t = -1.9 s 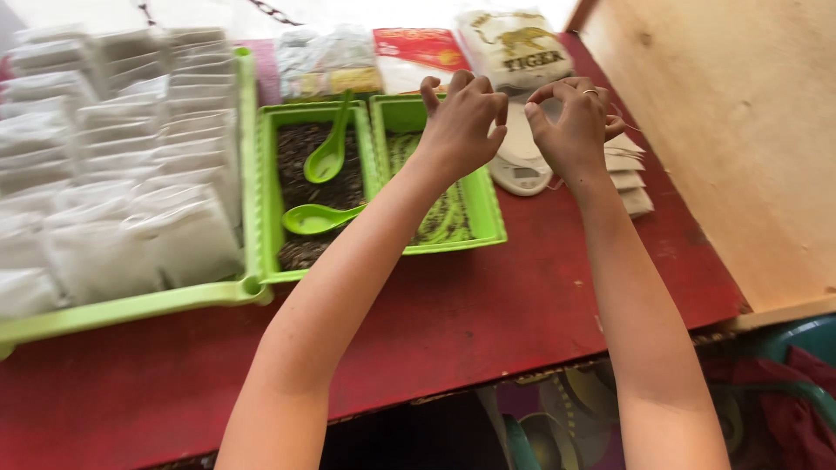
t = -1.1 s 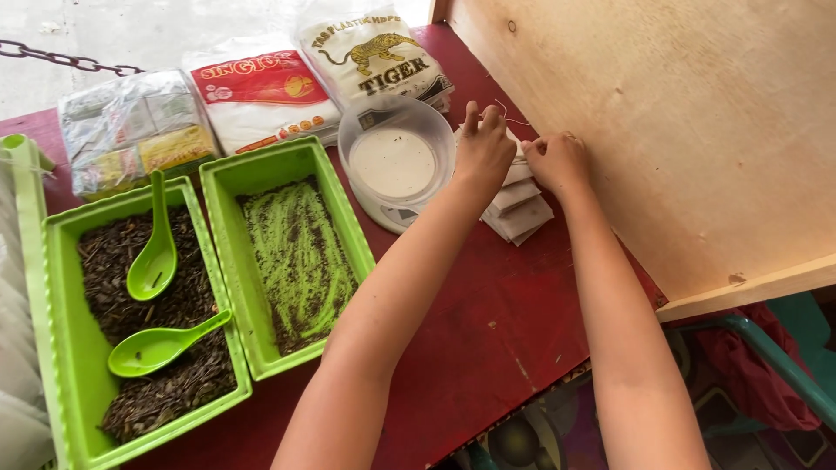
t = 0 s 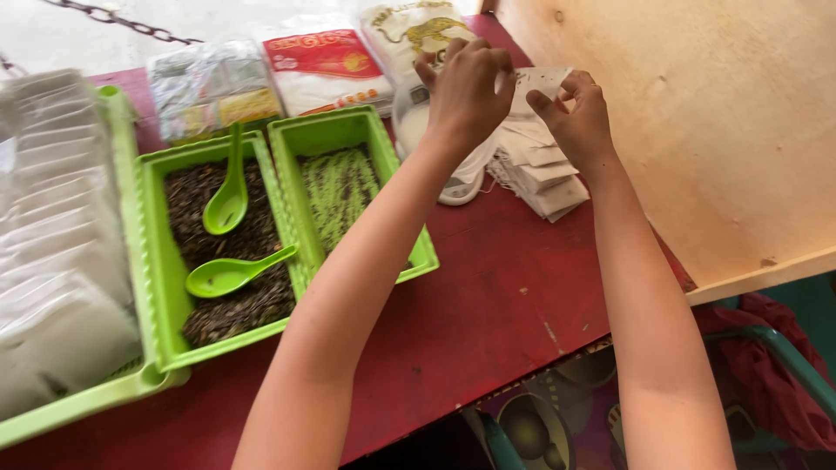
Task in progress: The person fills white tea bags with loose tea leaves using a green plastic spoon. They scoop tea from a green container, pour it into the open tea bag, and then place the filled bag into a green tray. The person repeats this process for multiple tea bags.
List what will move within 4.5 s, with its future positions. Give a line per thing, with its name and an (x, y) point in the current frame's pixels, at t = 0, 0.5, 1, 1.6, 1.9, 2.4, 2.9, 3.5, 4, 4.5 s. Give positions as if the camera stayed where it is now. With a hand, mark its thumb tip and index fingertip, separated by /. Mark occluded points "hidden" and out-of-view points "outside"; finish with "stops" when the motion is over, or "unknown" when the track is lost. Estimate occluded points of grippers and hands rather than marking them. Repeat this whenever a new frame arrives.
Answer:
white drawstring tea bag: (537, 91) (283, 121) (243, 160) (227, 190) (227, 193) (236, 189) (224, 196) (221, 211) (211, 187) (224, 199)
left hand: (508, 74)/(509, 86) (248, 139)/(197, 77) (227, 179)/(216, 170) (193, 177)/(191, 172) (191, 177)/(203, 175) (228, 188)/(169, 145) (188, 175)/(188, 180) (209, 187)/(209, 191) (182, 181)/(172, 184) (186, 187)/(177, 194)
right hand: (527, 89)/(566, 109) (293, 118)/(299, 117) (247, 140)/(263, 162) (254, 157)/(258, 149) (240, 171)/(243, 166) (223, 177)/(254, 167) (225, 142)/(214, 154) (204, 199)/(200, 181) (236, 167)/(227, 154) (233, 175)/(238, 165)

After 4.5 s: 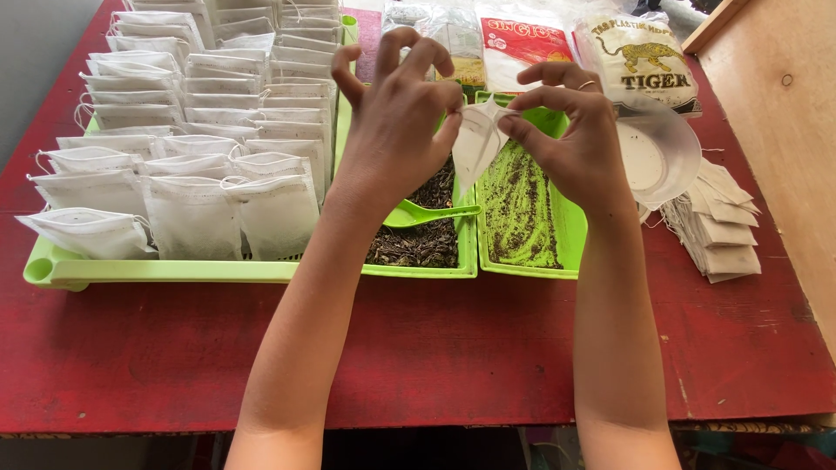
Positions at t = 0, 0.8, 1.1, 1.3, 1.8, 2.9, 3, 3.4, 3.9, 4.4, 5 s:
white drawstring tea bag: (477, 141) (428, 108) (414, 102) (420, 105) (422, 105) (413, 101) (412, 97) stops
green plastic spoon: (423, 214) (423, 214) (423, 214) (412, 206) (441, 190) (399, 224) (399, 219) (397, 217) (413, 186) (410, 182) (429, 207)
left hand: (453, 119)/(446, 122) (419, 142)/(433, 106) (407, 135)/(408, 103) (411, 135)/(415, 105) (412, 137)/(413, 113) (422, 129)/(404, 94) (421, 122)/(400, 92) (419, 125)/(394, 87) (403, 114)/(392, 86) (401, 115)/(396, 86) (409, 116)/(398, 86)
right hand: (500, 122)/(508, 114) (467, 181)/(471, 171) (444, 233)/(451, 221) (440, 211)/(447, 206) (457, 175)/(460, 167) (406, 199)/(419, 198) (409, 198)/(420, 195) (410, 196)/(418, 186) (430, 166)/(435, 168) (427, 166)/(431, 166) (448, 190)/(451, 184)

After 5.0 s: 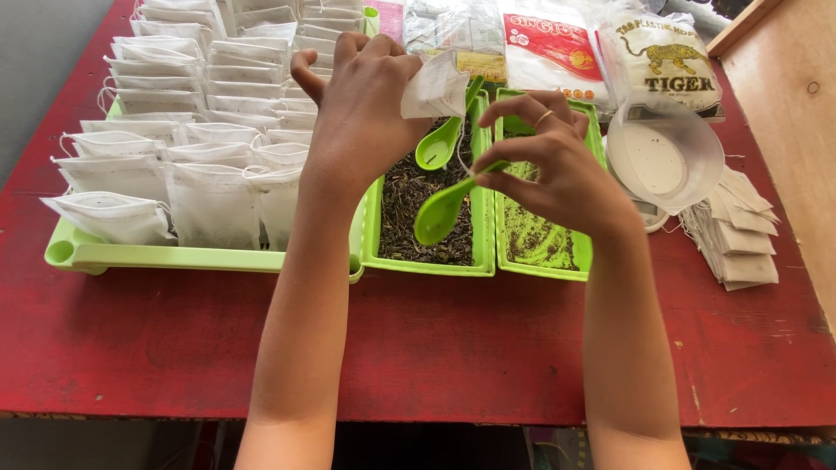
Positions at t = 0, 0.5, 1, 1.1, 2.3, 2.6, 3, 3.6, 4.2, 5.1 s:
white drawstring tea bag: (435, 89) (435, 88) (434, 92) (433, 93) (426, 159) (437, 149) (429, 126) (411, 117) (455, 124) (489, 93)
green plastic spoon: (451, 204) (433, 211) (434, 187) (443, 209) (512, 134) (516, 116) (511, 81) (438, 211) (445, 228) (445, 228)
left hand: (436, 110)/(426, 79) (435, 108)/(426, 81) (434, 117)/(422, 91) (430, 118)/(421, 94) (439, 192)/(400, 177) (459, 178)/(417, 167) (447, 140)/(415, 148) (429, 122)/(389, 134) (485, 141)/(437, 140) (463, 100)/(454, 87)
right hand: (474, 187)/(476, 181) (449, 200)/(449, 191) (452, 178)/(453, 173) (452, 187)/(465, 188) (569, 95)/(570, 102) (558, 95)/(563, 104) (565, 87)/(568, 89) (452, 176)/(470, 184) (468, 146)/(479, 125) (525, 103)/(533, 101)

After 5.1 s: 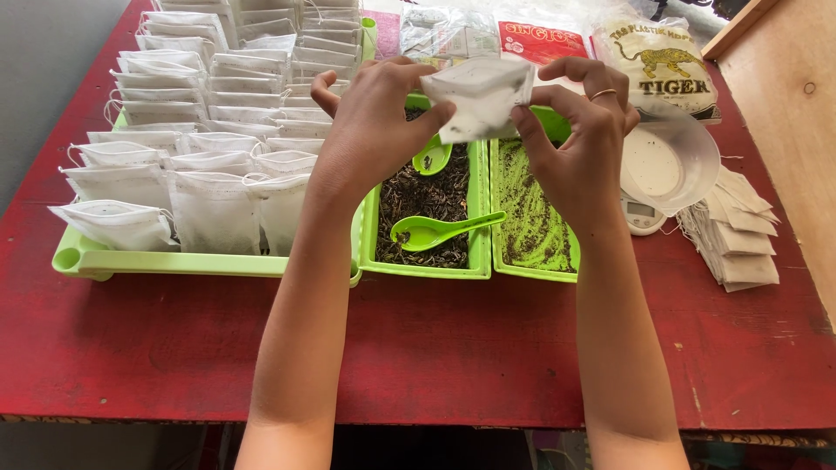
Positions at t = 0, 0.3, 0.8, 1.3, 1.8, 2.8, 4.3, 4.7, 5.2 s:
white drawstring tea bag: (478, 99) (479, 115) (481, 91) (486, 72) (484, 85) (481, 70) (464, 153) (474, 147) (462, 158)
left hand: (453, 106)/(445, 94) (463, 118)/(444, 150) (466, 147)/(449, 139) (452, 153)/(447, 142) (472, 152)/(458, 131) (472, 138)/(446, 139) (461, 116)/(464, 119) (480, 137)/(464, 119) (469, 130)/(465, 129)
right hand: (513, 109)/(521, 106) (496, 119)/(502, 119) (512, 111)/(522, 108) (493, 130)/(495, 112) (480, 134)/(482, 117) (478, 142)/(479, 128) (495, 132)/(481, 117) (485, 134)/(496, 125) (485, 137)/(483, 117)

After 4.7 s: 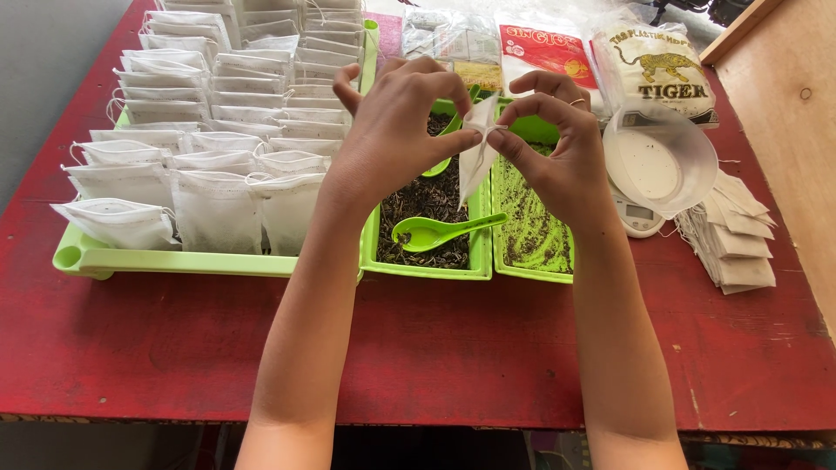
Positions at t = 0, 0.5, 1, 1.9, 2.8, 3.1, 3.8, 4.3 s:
white drawstring tea bag: (477, 148) (465, 159) (468, 147) (441, 128) (439, 126) (442, 128) (426, 137) (412, 161)
green plastic spoon: (440, 231) (440, 231) (440, 231) (438, 228) (415, 177) (415, 207) (456, 185) (502, 141)
left hand: (482, 138)/(467, 121) (472, 131)/(468, 130) (498, 197)/(481, 100) (425, 155)/(420, 151) (420, 146)/(419, 145) (418, 153)/(422, 148) (395, 153)/(397, 163) (375, 179)/(377, 176)
right hand: (488, 135)/(499, 127) (488, 138)/(486, 118) (497, 123)/(503, 112) (470, 226)/(471, 223) (431, 172)/(432, 160) (430, 194)/(431, 187) (485, 149)/(493, 156) (559, 105)/(556, 121)

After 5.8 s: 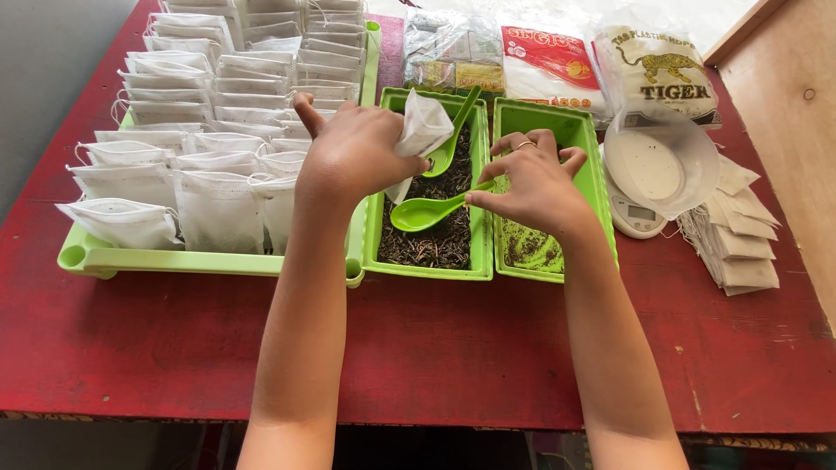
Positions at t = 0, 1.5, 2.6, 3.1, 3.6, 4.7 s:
white drawstring tea bag: (418, 136) (483, 122) (505, 98) (509, 114) (510, 112) (503, 99)
left hand: (424, 161)/(400, 155) (462, 167)/(425, 171) (472, 145)/(446, 149) (491, 136)/(462, 152) (504, 127)/(481, 133) (488, 130)/(485, 125)
right hand: (476, 199)/(484, 197) (478, 163)/(474, 136) (499, 148)/(501, 128) (512, 134)/(509, 140) (508, 143)/(509, 127) (497, 134)/(495, 115)

